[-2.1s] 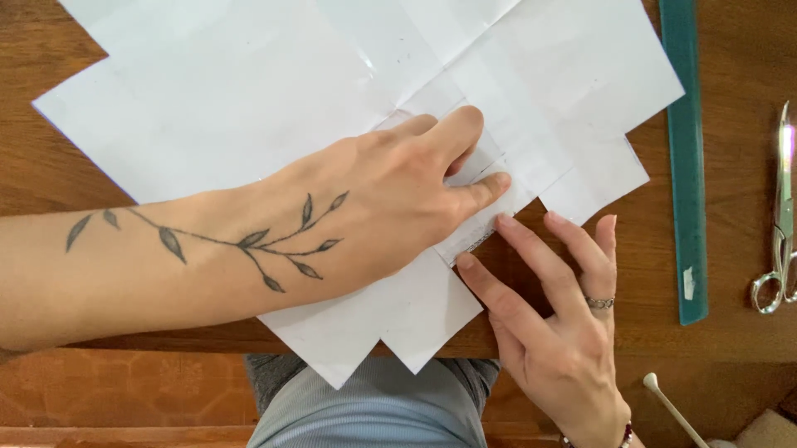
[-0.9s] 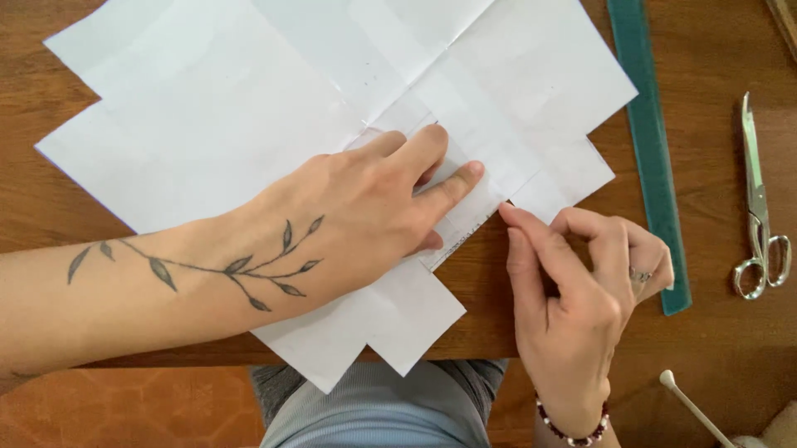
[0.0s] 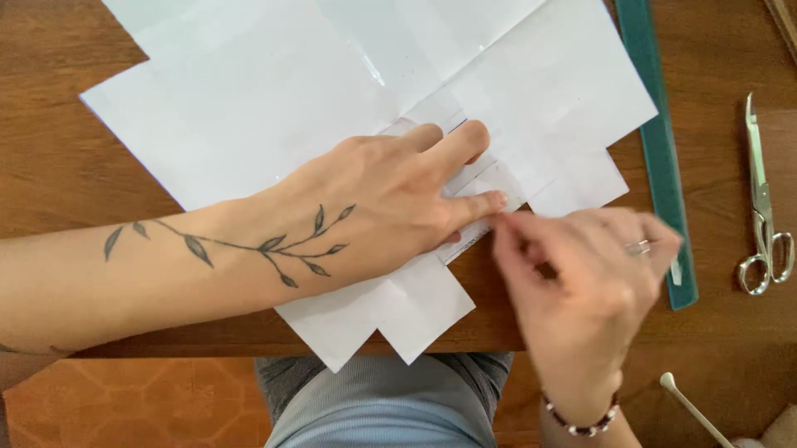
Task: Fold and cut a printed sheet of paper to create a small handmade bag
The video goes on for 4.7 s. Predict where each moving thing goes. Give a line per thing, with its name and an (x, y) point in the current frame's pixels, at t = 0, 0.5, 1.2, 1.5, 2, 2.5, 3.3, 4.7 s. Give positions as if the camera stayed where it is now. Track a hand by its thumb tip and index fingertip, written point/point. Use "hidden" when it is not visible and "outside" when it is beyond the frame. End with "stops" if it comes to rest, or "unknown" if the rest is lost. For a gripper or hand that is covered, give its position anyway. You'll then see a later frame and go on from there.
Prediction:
notched printed paper sheet: (380, 106) (381, 113) (371, 109) (372, 106) (381, 112) (389, 109) (446, 115) hidden
left hand: (450, 194)/(494, 198) (450, 201)/(489, 196) (447, 202)/(492, 197) (452, 212)/(492, 192) (461, 204)/(499, 194) (471, 208)/(503, 192) (402, 354)/(512, 289) unknown
right hand: (501, 206)/(507, 228) (449, 254)/(462, 272) (463, 238)/(474, 259) (459, 238)/(468, 260) (523, 195)/(524, 215) (517, 205)/(516, 221) (596, 273)/(605, 272) outside

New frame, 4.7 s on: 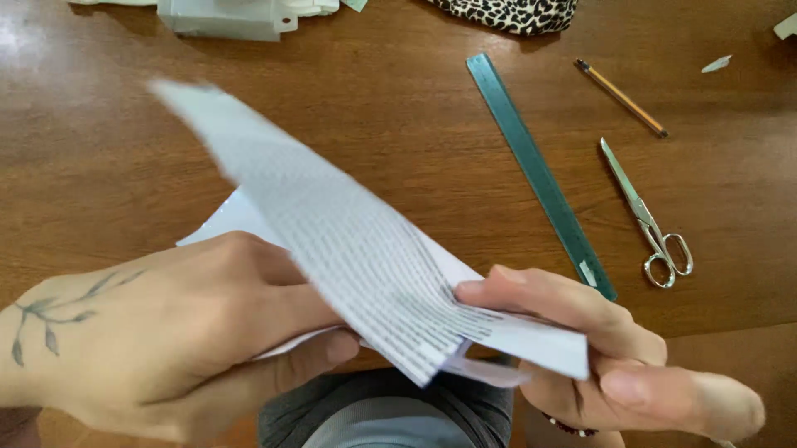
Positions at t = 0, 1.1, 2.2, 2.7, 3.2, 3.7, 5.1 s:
notched printed paper sheet: (355, 255) (387, 227) (354, 269) (351, 267) (336, 325) (409, 184) (442, 168)
left hand: (351, 356)/(396, 346) (347, 191)/(308, 208) (394, 180)/(390, 196) (397, 189)/(397, 163) (420, 203)/(427, 186) outside (362, 211)/(371, 199)
right hand: (575, 377)/(529, 300) (450, 309)/(503, 276) (457, 178)/(444, 186) (454, 181)/(441, 190) (444, 205)/(419, 190) (535, 215)/(598, 129) (407, 217)/(389, 166)

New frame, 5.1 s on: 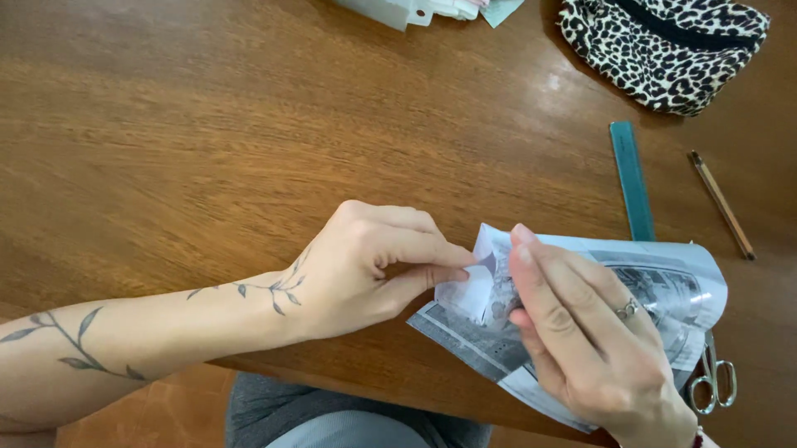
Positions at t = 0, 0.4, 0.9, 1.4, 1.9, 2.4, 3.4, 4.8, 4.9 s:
notched printed paper sheet: (604, 292) (594, 287) (608, 299) (594, 276) (548, 297) (543, 297) (574, 272) (498, 277) (495, 274)
left hand: (460, 274)/(477, 267) (450, 274)/(475, 268) (439, 284)/(473, 292) (446, 271)/(473, 268) (447, 252)/(463, 241) (440, 235)/(452, 239) (443, 265)/(461, 257) (386, 340)/(391, 336) (382, 335)/(388, 331)
right hand: (521, 312)/(519, 249) (505, 323)/(502, 261) (500, 364)/(497, 312) (535, 340)/(531, 280) (567, 292)/(577, 256) (570, 284)/(581, 246) (493, 314)/(491, 260) (468, 370)/(459, 335) (462, 368)/(453, 335)

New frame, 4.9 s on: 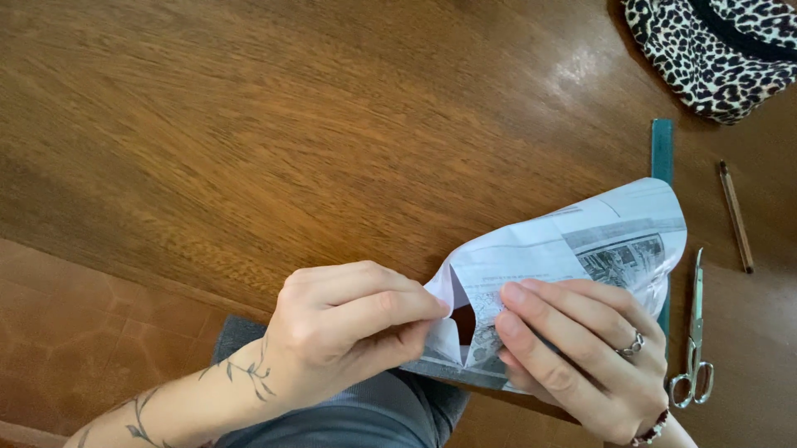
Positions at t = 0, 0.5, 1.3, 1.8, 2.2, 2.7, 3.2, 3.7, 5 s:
notched printed paper sheet: (560, 264) (549, 263) (551, 260) (558, 269) (540, 330) (537, 329) (538, 330) (536, 333) (522, 307)
left hand: (431, 311)/(441, 308) (426, 306)/(426, 305) (421, 306)/(434, 286) (409, 309)/(435, 291) (420, 280)/(447, 264) (437, 292)/(439, 267) (427, 290)/(432, 271) (429, 285)/(437, 267) (449, 285)/(470, 311)
right hand: (507, 352)/(500, 319) (490, 337)/(482, 316) (483, 347)/(474, 309) (527, 339)/(526, 314) (566, 299)/(583, 279) (571, 296)/(589, 273) (574, 300)/(591, 280) (576, 304)/(594, 293) (503, 359)/(519, 327)

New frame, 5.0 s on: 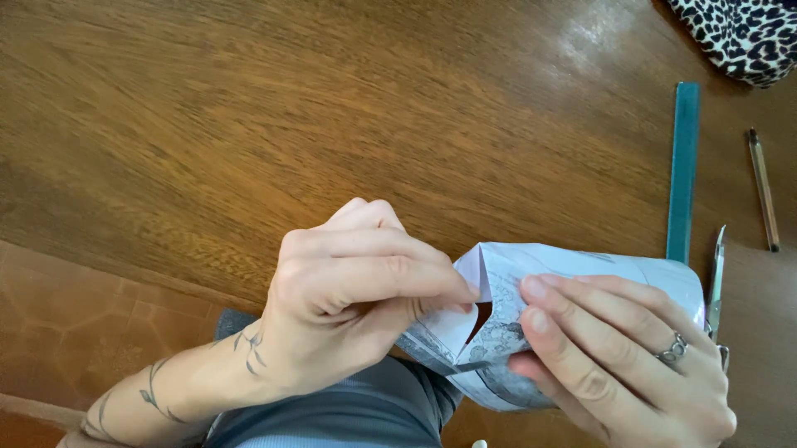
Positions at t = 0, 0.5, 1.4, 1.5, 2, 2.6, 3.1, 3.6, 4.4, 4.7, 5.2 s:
notched printed paper sheet: (529, 292) (529, 287) (514, 315) (512, 314) (521, 319) (518, 317) (516, 324) (552, 365) (635, 332) (569, 235) (502, 288)
left hand: (445, 269)/(470, 298) (430, 282)/(478, 321) (440, 295)/(479, 336) (439, 296)/(482, 337) (451, 312)/(482, 346) (447, 332)/(485, 366) (462, 335)/(493, 365) (467, 294)/(467, 304) outside/(733, 97) (600, 148)/(609, 131) (562, 212)/(552, 224)
right hand: (507, 348)/(526, 313) (516, 368)/(523, 335) (512, 379)/(520, 342) (510, 382)/(519, 341) (516, 393)/(537, 351) (508, 405)/(525, 365) (514, 403)/(536, 358) (583, 373)/(627, 305) (710, 231)/(714, 228) (671, 218)/(683, 202) (673, 220)/(664, 198)

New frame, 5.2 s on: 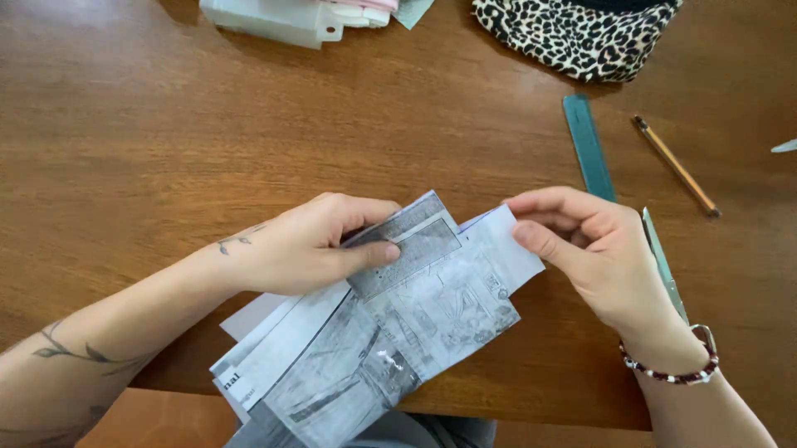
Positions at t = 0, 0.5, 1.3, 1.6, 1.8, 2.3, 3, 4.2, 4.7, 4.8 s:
notched printed paper sheet: (374, 330) (357, 315) (347, 324) (347, 324) (347, 325) (347, 326) (341, 325) (351, 335) (351, 353) (356, 347)
left hand: (399, 253)/(402, 263) (404, 233)/(411, 213) (405, 224)/(410, 211) (403, 224)/(411, 208) (402, 223)/(410, 206) (397, 223)/(409, 206) (396, 226)/(407, 207) (409, 265)/(448, 217) (482, 270)/(479, 294) (491, 270)/(473, 289)
right hand: (516, 231)/(507, 212) (513, 236)/(514, 222) (512, 251)/(521, 240) (511, 252)/(520, 241) (510, 251)/(519, 240) (509, 251)/(518, 240) (507, 258)/(517, 245) (510, 261)/(514, 257) (498, 283)/(506, 272) (496, 296)/(507, 277)

